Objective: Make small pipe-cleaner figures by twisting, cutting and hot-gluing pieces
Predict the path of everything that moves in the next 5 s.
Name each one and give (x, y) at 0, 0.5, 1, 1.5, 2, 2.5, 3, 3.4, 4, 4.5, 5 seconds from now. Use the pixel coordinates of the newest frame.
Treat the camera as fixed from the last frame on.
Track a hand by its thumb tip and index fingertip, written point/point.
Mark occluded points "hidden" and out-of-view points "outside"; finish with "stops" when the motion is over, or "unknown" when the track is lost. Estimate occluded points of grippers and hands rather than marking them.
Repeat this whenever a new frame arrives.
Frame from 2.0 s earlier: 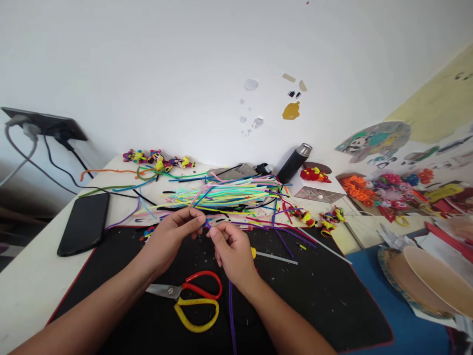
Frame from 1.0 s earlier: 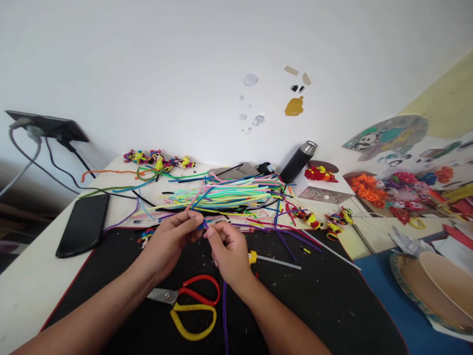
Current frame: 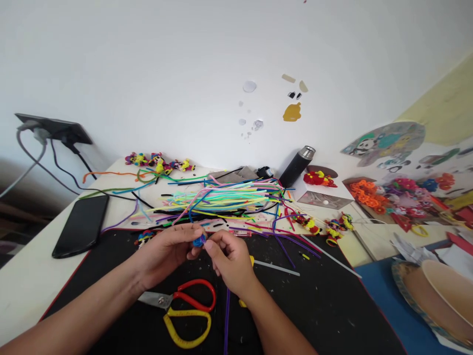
purple pipe cleaner with blue coil: (200, 241) (199, 243) (199, 240) (198, 238) (201, 240) (201, 240) (201, 239) (204, 236) (209, 234) stops
left hand: (206, 232)/(202, 240) (206, 234)/(202, 241) (205, 232)/(203, 237) (205, 228)/(201, 233) (207, 231)/(204, 236) (206, 231)/(205, 237) (205, 226)/(207, 232) (203, 221)/(210, 223) (201, 217)/(197, 229) (180, 201)/(165, 221) (192, 210)/(186, 224)
right hand: (206, 240)/(207, 251) (205, 241)/(207, 252) (206, 239)/(208, 248) (208, 237)/(208, 241) (208, 238)/(208, 247) (207, 239)/(208, 249) (208, 238)/(208, 249) (212, 234)/(211, 246) (215, 231)/(213, 242) stops

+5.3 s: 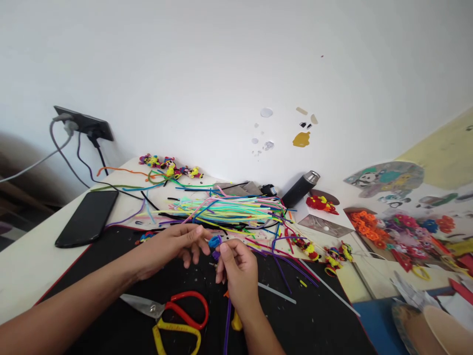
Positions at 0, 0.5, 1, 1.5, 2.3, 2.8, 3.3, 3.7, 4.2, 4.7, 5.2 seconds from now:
purple pipe cleaner with blue coil: (214, 244) (208, 246) (204, 248) (201, 249) (197, 274) (200, 271) (199, 273) (200, 266) (202, 261) (201, 265) (199, 267)
left hand: (209, 228)/(210, 244) (213, 232)/(208, 248) (211, 237)/(203, 247) (211, 239)/(202, 248) (202, 273)/(193, 275) (204, 281)/(196, 274) (209, 276)/(197, 278) (209, 271)/(202, 270) (210, 260)/(205, 261) (208, 261)/(207, 264) (204, 266)/(207, 263)
right hand: (222, 242)/(216, 254) (215, 248)/(212, 261) (209, 254)/(205, 263) (204, 256)/(202, 263) (199, 266)/(203, 274) (203, 264)/(207, 276) (203, 263)/(205, 275) (203, 264)/(202, 275) (202, 267)/(200, 278) (198, 269)/(201, 280) (199, 273)/(200, 282)

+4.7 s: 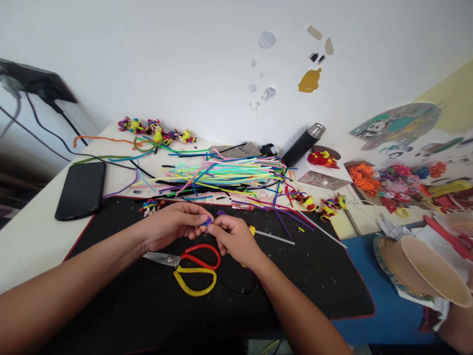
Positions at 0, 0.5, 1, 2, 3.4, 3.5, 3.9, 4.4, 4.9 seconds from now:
purple pipe cleaner with blue coil: (207, 223) (205, 225) (201, 239) (196, 247) (193, 220) (194, 220) (196, 218) stops
left hand: (214, 219)/(213, 222) (210, 223)/(213, 221) (209, 238)/(203, 231) (197, 249)/(193, 240) (197, 218)/(187, 212) (198, 218)/(187, 212) (199, 216)/(189, 214) (198, 222)/(191, 221) (201, 219)/(192, 216)
right hand: (205, 227)/(209, 235) (206, 229)/(209, 237) (200, 241)/(208, 247) (202, 238)/(203, 239) (199, 233)/(200, 239) (198, 233)/(199, 241) (205, 228)/(202, 235) (210, 225)/(209, 234) (208, 231)/(206, 238)

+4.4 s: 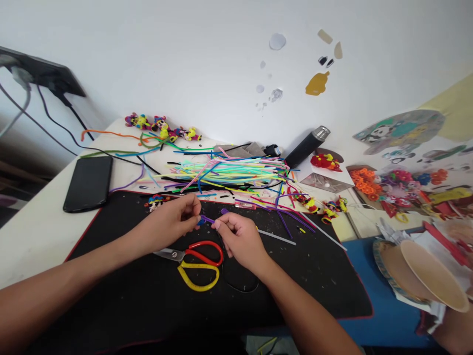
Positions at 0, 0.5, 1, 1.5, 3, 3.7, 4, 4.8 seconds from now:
purple pipe cleaner with blue coil: (203, 220) (204, 217) (208, 222) (209, 224) (200, 238) (201, 222) (205, 217) (210, 230)
left hand: (204, 219)/(196, 218) (207, 216)/(197, 212) (213, 219)/(202, 213) (215, 223)/(203, 219) (203, 236)/(197, 230) (204, 222)/(197, 214) (211, 217)/(200, 210) (219, 232)/(214, 227)
right hand: (215, 222)/(214, 231) (212, 229)/(210, 235) (204, 233)/(205, 242) (202, 233)/(203, 242) (202, 231)/(204, 233) (205, 233)/(206, 236) (210, 228)/(208, 234) (212, 226)/(214, 233)

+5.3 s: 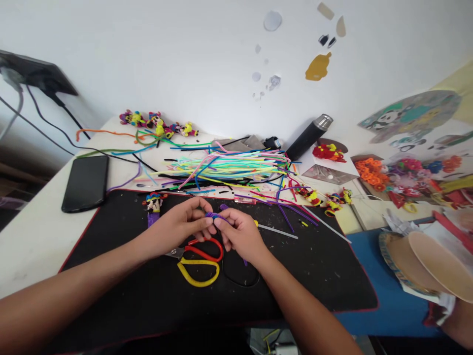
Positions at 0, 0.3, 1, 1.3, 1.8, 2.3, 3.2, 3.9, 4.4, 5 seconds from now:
purple pipe cleaner with blue coil: (212, 217) (215, 218) (213, 224) (213, 223) (212, 226) (209, 230) (208, 211) (205, 204) (201, 214) (204, 226)
left hand: (219, 220)/(211, 216) (216, 218)/(210, 220) (215, 222)/(210, 229) (214, 225)/(212, 227) (214, 226)/(209, 231) (210, 232)/(206, 236) (209, 210)/(204, 215) (203, 202)/(201, 207) (201, 213)/(195, 219) (205, 228)/(198, 235)
right hand: (213, 220)/(216, 225) (215, 220)/(218, 225) (213, 225)/(215, 229) (215, 225)/(216, 229) (212, 227)/(214, 231) (214, 225)/(213, 234) (204, 212)/(203, 225) (198, 219)/(192, 227) (206, 217)/(203, 226) (208, 217)/(207, 228)

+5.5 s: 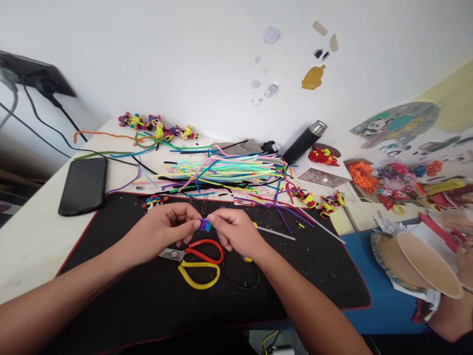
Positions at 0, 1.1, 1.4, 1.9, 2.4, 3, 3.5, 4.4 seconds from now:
purple pipe cleaner with blue coil: (205, 225) (205, 215) (204, 219) (203, 226) (206, 230) (208, 219) (205, 212) (207, 219)
left hand: (207, 225)/(200, 230) (201, 214)/(199, 218) (200, 218)/(197, 221) (200, 226)/(198, 231) (204, 228)/(200, 235) (209, 218)/(203, 224) (209, 211)/(200, 218) (208, 221)/(211, 215)
right hand: (206, 216)/(210, 229) (201, 228)/(199, 238) (203, 230)/(209, 244) (210, 224)/(208, 235) (208, 222)/(214, 237) (208, 213)/(207, 220) (206, 216)/(198, 221) (209, 223)/(208, 234)

